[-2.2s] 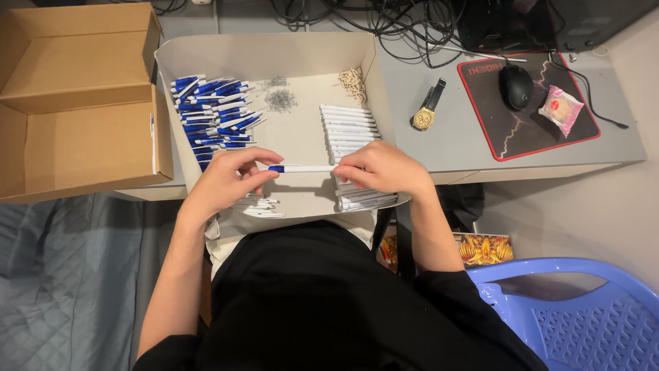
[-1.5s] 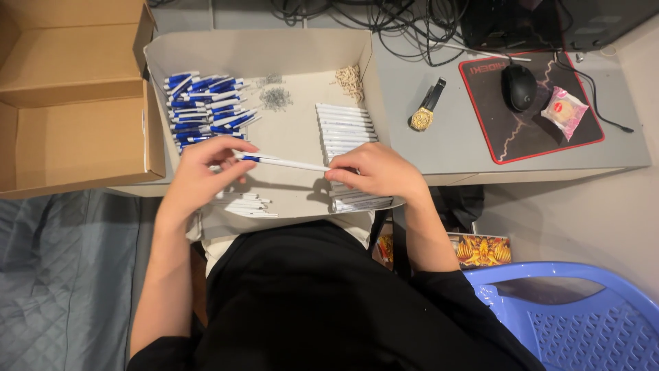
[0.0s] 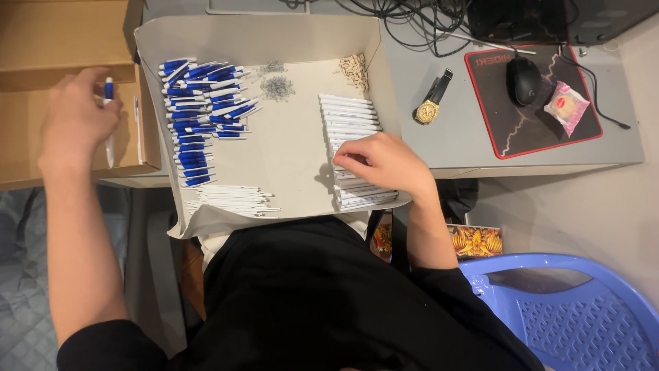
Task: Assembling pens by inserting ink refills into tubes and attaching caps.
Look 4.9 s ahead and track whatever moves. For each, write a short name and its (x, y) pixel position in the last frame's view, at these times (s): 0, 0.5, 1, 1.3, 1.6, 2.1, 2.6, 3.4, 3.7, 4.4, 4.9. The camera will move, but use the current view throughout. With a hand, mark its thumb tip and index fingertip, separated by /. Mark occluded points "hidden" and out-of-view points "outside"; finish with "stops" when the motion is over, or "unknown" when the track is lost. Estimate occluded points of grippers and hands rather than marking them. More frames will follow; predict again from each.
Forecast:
blue and white pen: (109, 122) (132, 130) stops
left hand: (113, 103)/(109, 73) (127, 110)/(126, 93) (106, 56)/(90, 41) (243, 152)/(246, 142) (247, 181)/(248, 176) (237, 189)/(239, 190) (243, 188)/(243, 188) (303, 140)/(298, 140) (316, 130)/(316, 127) (248, 119)/(241, 119) (244, 118)/(240, 124)
right hand: (338, 158)/(341, 167) (337, 159)/(341, 167) (339, 160)/(341, 169) (343, 158)/(341, 165) (343, 157)/(341, 166) (342, 158)/(340, 166) (341, 159)/(341, 168) (342, 162)/(334, 162) (338, 161)/(341, 169) (338, 158)/(356, 176) (339, 158)/(356, 176)

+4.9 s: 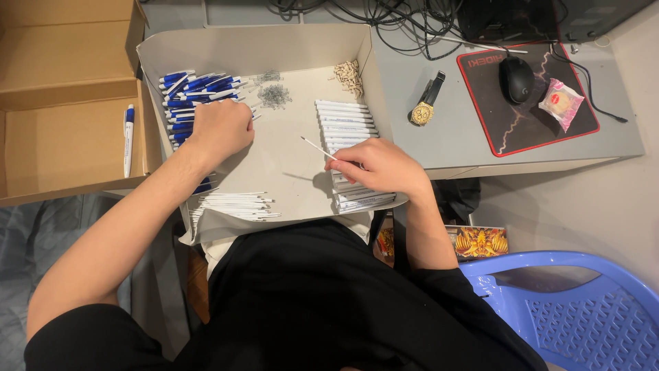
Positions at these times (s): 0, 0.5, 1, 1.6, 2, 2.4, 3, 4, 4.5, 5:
thin white ink refill: (321, 149) (324, 146) (322, 144) (323, 147) (326, 155) (331, 163) (299, 162) (281, 156) (276, 155) (283, 151)
tiny metal spring: hidden hidden (301, 128) hidden hidden hidden (306, 152) (299, 148) (300, 153) (307, 152)
left hand: (242, 127)/(237, 134) (282, 119)/(277, 118) (294, 124)/(287, 129) (300, 125)/(294, 133) (312, 142)/(306, 148) (330, 167)/(338, 169) (300, 163)/(304, 166) (282, 158)/(282, 161) (279, 156)/(280, 159) (285, 152)/(284, 155)
right hand: (332, 162)/(350, 179) (334, 158)/(351, 178) (333, 159)/(348, 177) (336, 163)/(351, 178) (336, 164)/(351, 180) (338, 172)/(333, 182) (339, 188)/(334, 181) (352, 176)/(344, 177) (342, 160)/(330, 157) (339, 155)/(322, 146)

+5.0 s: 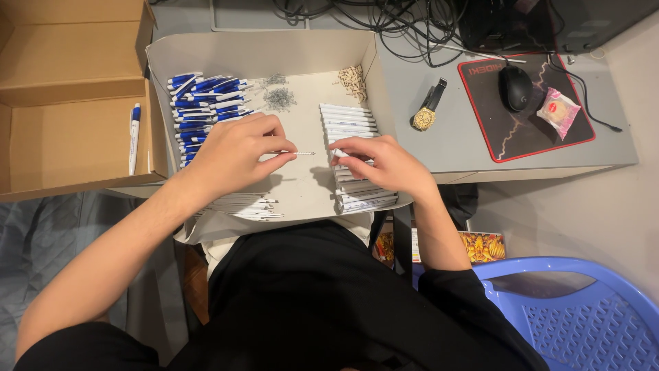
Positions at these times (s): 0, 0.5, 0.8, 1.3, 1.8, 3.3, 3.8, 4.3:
thin white ink refill: (288, 153) (304, 157) (312, 159) (319, 164) (322, 163) hidden hidden hidden
white pen barrel: (344, 155) (341, 158) (342, 161) (341, 166) (342, 167) (301, 153) (301, 158) (308, 158)
left hand: (290, 153)/(289, 156) (302, 157)/(296, 159) (310, 158)/(305, 160) (326, 168)/(320, 164) (325, 167)/(320, 162) (292, 147)/(291, 145) (295, 150)/(282, 152) (304, 154)/(289, 157)
right hand: (343, 157)/(327, 148) (340, 162)/(326, 157) (338, 165)/(327, 162) (338, 171)/(336, 170) (339, 171)/(342, 172) (346, 144)/(335, 144) (344, 81)/(345, 88) (346, 78)/(348, 80)

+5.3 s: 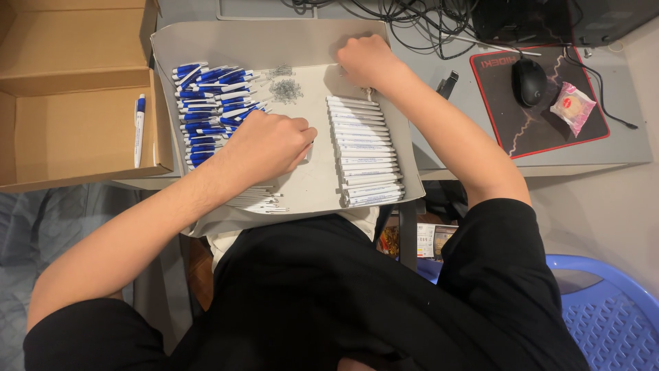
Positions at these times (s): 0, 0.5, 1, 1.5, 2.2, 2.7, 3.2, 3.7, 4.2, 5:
small beige plastic pen insert: hidden hidden (321, 122) (315, 132) (313, 136) hidden hidden hidden hidden (316, 142)
left hand: (303, 144)/(292, 146) (309, 143)/(292, 148) (303, 140)/(293, 146) (302, 142)/(293, 147) (305, 141)/(299, 145) (298, 142)/(298, 141) (242, 112)/(245, 111) (222, 123)/(227, 117) (244, 116)/(245, 105) (252, 117)/(253, 109)
right hand: (348, 70)/(358, 69) (322, 71)/(326, 77) (329, 113)/(322, 110) (321, 130)/(315, 128) (319, 133)/(314, 136) (321, 133)/(313, 136) (320, 133)/(309, 136) (320, 132)/(308, 133) (319, 136)/(310, 137) (317, 149)/(314, 148)

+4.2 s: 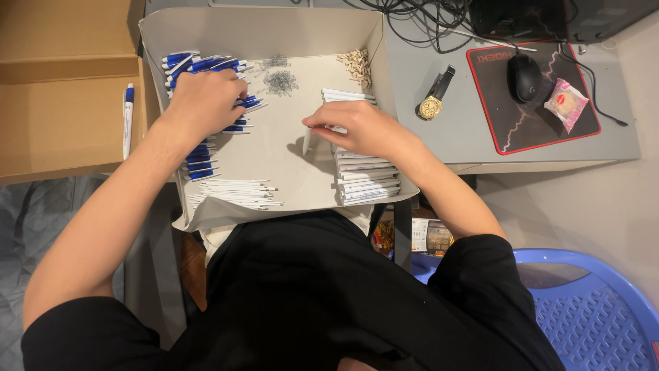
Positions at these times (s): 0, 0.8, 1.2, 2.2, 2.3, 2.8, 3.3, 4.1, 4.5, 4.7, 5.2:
white pen barrel: (307, 141) (309, 145) (313, 124) (318, 125) (318, 124) (319, 115) (332, 99) (321, 91) (318, 109) (319, 107) (310, 115)
small beige plastic pen insert: hidden (312, 136) (311, 117) (301, 121) (301, 122) hidden hidden hidden hidden hidden hidden
blue pen cap with white clip: hidden (246, 103) (253, 101) (280, 120) (283, 121) (291, 112) (295, 95) (268, 87) (267, 107) (269, 111) (261, 110)
left hand: (237, 108)/(238, 97) (245, 110)/(246, 101) (257, 107)/(254, 99) (284, 127)/(282, 115) (286, 127)/(284, 117) (298, 117)/(302, 110) (305, 101)/(312, 93) (277, 94)/(286, 86) (277, 116)/(286, 106) (282, 118)/(290, 107) (270, 120)/(271, 107)
right hand: (314, 130)/(305, 130) (313, 143)/(309, 141) (320, 130)/(316, 126) (318, 127)/(306, 123) (317, 127)/(305, 123) (317, 117)/(302, 113) (318, 99)/(306, 91) (340, 102)/(326, 87) (343, 113)/(332, 107) (344, 112)/(333, 105) (338, 123)/(331, 120)

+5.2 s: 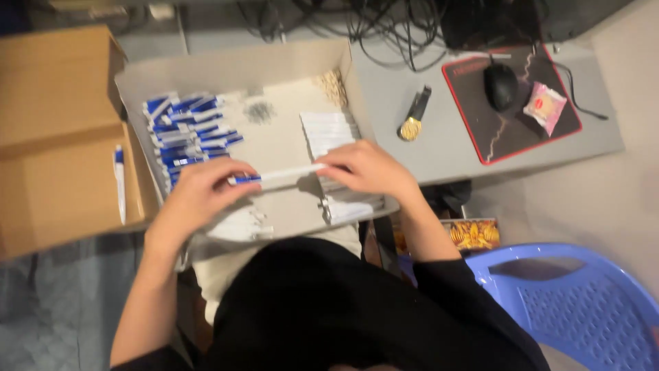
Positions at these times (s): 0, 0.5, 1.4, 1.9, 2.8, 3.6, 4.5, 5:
white pen barrel: (292, 173) (303, 189) (306, 200) (304, 200) (305, 198) (304, 207) (306, 197) (305, 198)
blue pen cap with white clip: (246, 179) (257, 201) (263, 206) (263, 205) (259, 206) (262, 213) (260, 208) (260, 207)
left hand: (255, 186)/(255, 174) (255, 209)/(262, 199) (267, 210)/(270, 204) (265, 211)/(272, 201) (265, 211)/(273, 202) (266, 220)/(276, 213) (265, 216)/(272, 204) (266, 217)/(272, 204)
right hand: (319, 175)/(313, 172) (327, 184)/(319, 186) (334, 193)/(337, 207) (328, 193)/(343, 210) (330, 197)/(328, 198) (329, 202)/(348, 216) (329, 196)/(330, 203) (324, 197)/(331, 206)

